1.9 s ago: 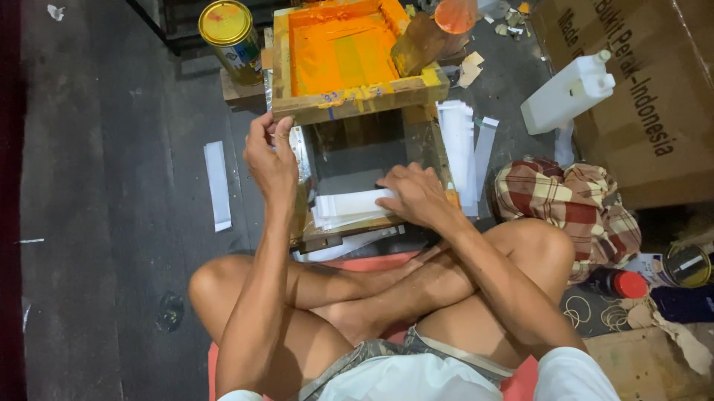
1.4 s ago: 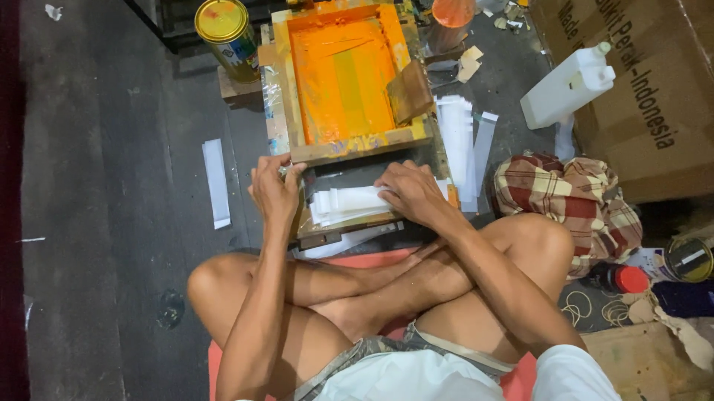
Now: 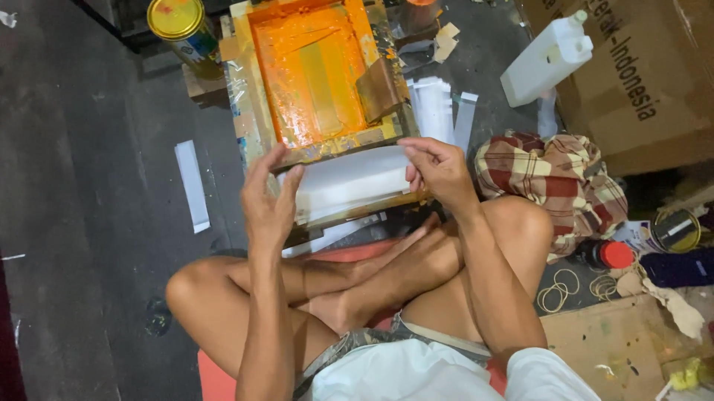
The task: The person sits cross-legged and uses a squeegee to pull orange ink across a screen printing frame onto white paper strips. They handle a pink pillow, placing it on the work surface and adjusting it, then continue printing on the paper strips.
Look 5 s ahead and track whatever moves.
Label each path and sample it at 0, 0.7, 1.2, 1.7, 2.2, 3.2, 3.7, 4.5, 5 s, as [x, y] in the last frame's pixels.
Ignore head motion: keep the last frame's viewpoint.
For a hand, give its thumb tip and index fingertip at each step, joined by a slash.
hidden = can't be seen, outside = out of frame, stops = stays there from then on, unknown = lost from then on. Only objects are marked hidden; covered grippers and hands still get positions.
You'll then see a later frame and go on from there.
red and cream plaid cloth: [549, 184] [549, 184] [556, 174] [568, 144] outside outside outside outside outside
translucent white paper strip: [351, 170] [366, 185] hidden hidden hidden hidden hidden hidden hidden
left hand: [301, 167]/[283, 145] [352, 185]/[351, 178] [497, 178]/[498, 177] [549, 173]/[525, 138] outside outside outside outside outside
right hand: [409, 150]/[401, 142] [395, 176]/[401, 165] [524, 199]/[569, 164] [587, 166]/[607, 145] outside outside outside outside outside

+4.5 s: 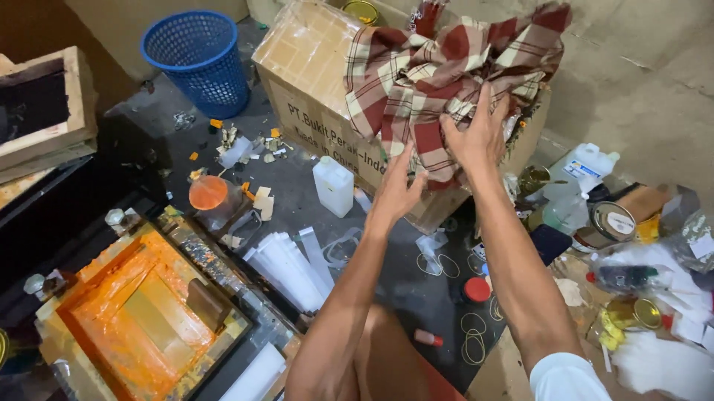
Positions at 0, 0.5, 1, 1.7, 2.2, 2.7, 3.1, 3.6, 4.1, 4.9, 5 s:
red and cream plaid cloth: [446, 89] [447, 96] [445, 100] [462, 120] [380, 251] stops
stack of white paper strips: [255, 375] [255, 375] [255, 375] [255, 375] [255, 375] [255, 375] [255, 375] [249, 387] outside outside outside
translucent white paper strip: hidden hidden hidden hidden hidden hidden hidden hidden outside outside [192, 399]
left hand: [424, 168]/[411, 139] [410, 174]/[398, 145] [413, 177]/[396, 149] [429, 189]/[409, 158] [417, 204]/[393, 169] [217, 326]/[193, 303] outside outside outside outside outside
right hand: [444, 123]/[487, 85] [438, 133]/[485, 99] [479, 101]/[481, 93] [458, 166]/[497, 146] [433, 196]/[454, 173] [236, 295]/[228, 280] [198, 384]/[184, 378] [252, 380]/[246, 365] [245, 387]/[248, 377] [242, 345]/[239, 335] [237, 344]/[233, 331]

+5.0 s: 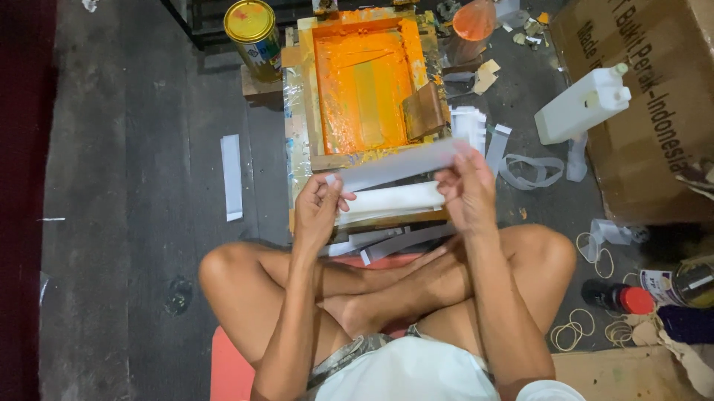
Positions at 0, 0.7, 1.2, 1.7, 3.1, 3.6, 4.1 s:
wooden screen printing frame with orange ink: [365, 89] [365, 89] [364, 46] [368, 33] [366, 92] stops
translucent white paper strip: [396, 166] [417, 170] [389, 158] [376, 127] hidden hidden hidden
left hand: [337, 182]/[341, 179] [322, 177]/[305, 158] [296, 103]/[291, 90] [292, 76]/[285, 66] [320, 172]/[311, 158] [354, 225]/[357, 192] [360, 219]/[353, 185]
right hand: [458, 155]/[456, 144] [426, 173]/[415, 170] [398, 153]/[395, 156] [378, 170]/[376, 163] [400, 179]/[390, 175] [412, 216]/[405, 183] [409, 210]/[409, 173]

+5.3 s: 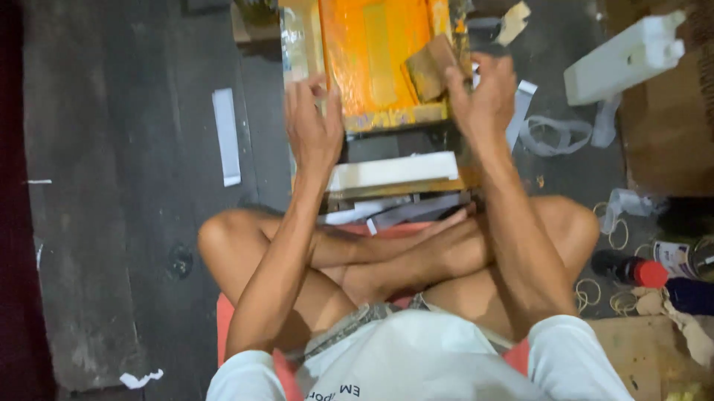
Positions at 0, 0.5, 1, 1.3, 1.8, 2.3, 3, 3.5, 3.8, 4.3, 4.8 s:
wooden squeegee: [432, 68] [433, 69] [433, 69] [433, 69] [433, 69] [394, 35] [381, 82] [381, 99] [378, 50] [375, 33] [378, 92]
translucent white paper strip: [413, 212] [410, 214] [376, 180] [376, 173] hidden hidden hidden hidden hidden hidden hidden
left hand: [332, 90]/[326, 80] [364, 228]/[361, 228] [328, 177]/[328, 178] [331, 176]/[326, 169] [326, 96]/[315, 85] [337, 45]/[337, 31] [357, 98]/[364, 80] [358, 112]/[358, 102] [350, 64]/[355, 49] [346, 43]/[351, 33] [351, 108]/[354, 97]
right hand: [454, 69]/[471, 59] [407, 228]/[396, 208] [414, 184]/[418, 180] [420, 166]/[433, 165] [439, 85]/[464, 62] [404, 42]/[398, 32] [397, 90]/[384, 74] [396, 106]/[393, 90] [401, 56]/[391, 43] [399, 31]/[390, 28] [400, 102]/[398, 84]

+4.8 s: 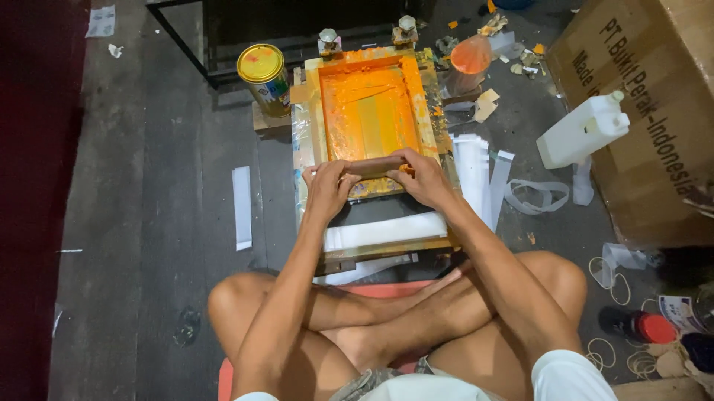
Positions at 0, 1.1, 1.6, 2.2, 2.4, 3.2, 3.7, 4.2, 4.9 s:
wooden squeegee: [373, 166] [367, 112] [374, 162] [376, 171] [375, 160] [371, 131] [378, 170] [375, 159] [366, 113]
left hand: [352, 179]/[353, 171] [344, 122]/[347, 115] [350, 173]/[353, 167] [355, 182]/[356, 175] [355, 170]/[354, 160] [349, 144]/[352, 136] [355, 179]/[357, 173] [353, 169]/[356, 162] [343, 123]/[348, 116]
right hand: [391, 173]/[389, 159] [384, 115]/[379, 109] [391, 164]/[388, 159] [391, 176]/[389, 163] [390, 167]/[389, 157] [391, 131]/[389, 131] [400, 172]/[394, 165] [393, 161]/[390, 158] [388, 119]/[382, 112]

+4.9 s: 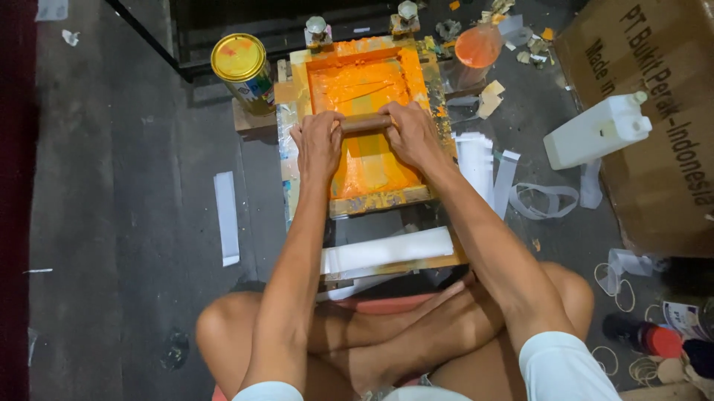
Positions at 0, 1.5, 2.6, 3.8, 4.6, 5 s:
wooden squeegee: [365, 124] [380, 184] [432, 153] [434, 162] stops
left hand: [337, 130]/[342, 122] [354, 195]/[355, 189] [371, 180]/[368, 166] [352, 273]/[358, 255] [411, 309]/[417, 300] [411, 290]/[415, 280]
right hand: [388, 126]/[381, 118] [397, 192]/[397, 167] [428, 168]/[446, 169] [376, 268]/[374, 245] [444, 308]/[443, 289] [445, 291]/[443, 273]

